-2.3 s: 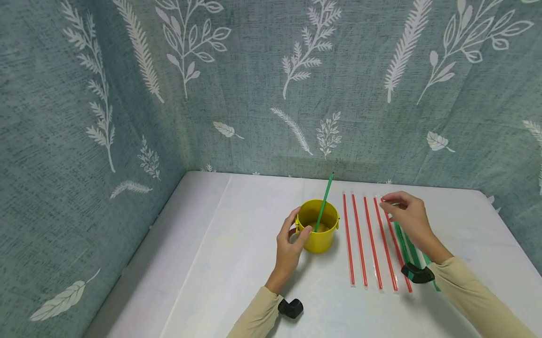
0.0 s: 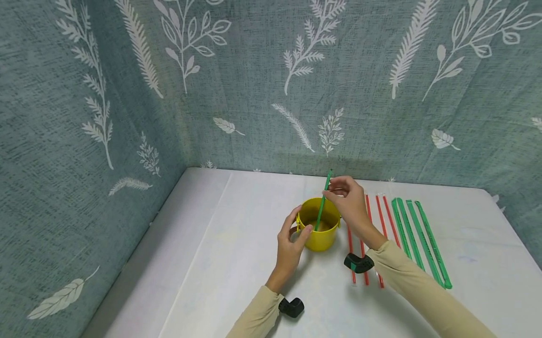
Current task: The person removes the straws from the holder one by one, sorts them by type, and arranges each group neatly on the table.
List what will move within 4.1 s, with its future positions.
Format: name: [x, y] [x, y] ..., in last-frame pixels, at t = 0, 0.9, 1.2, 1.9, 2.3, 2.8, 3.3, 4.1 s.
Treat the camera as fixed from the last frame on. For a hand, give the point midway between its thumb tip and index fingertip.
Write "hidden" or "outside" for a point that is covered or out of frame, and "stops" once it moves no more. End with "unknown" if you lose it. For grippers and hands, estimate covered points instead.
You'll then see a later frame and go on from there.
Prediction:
green wrapped straw: [324, 201] [330, 197] [333, 197] [363, 189] [382, 185] [401, 187] [423, 192] [449, 209]
right hand: [319, 186] [328, 181] [333, 178] [368, 169] [392, 166] [410, 168] [431, 171] [447, 179]

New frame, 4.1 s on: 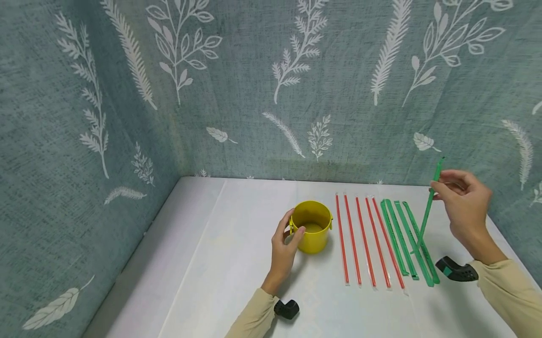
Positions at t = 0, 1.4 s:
green wrapped straw: [429, 205] [434, 239]
right hand: [426, 177] [415, 211]

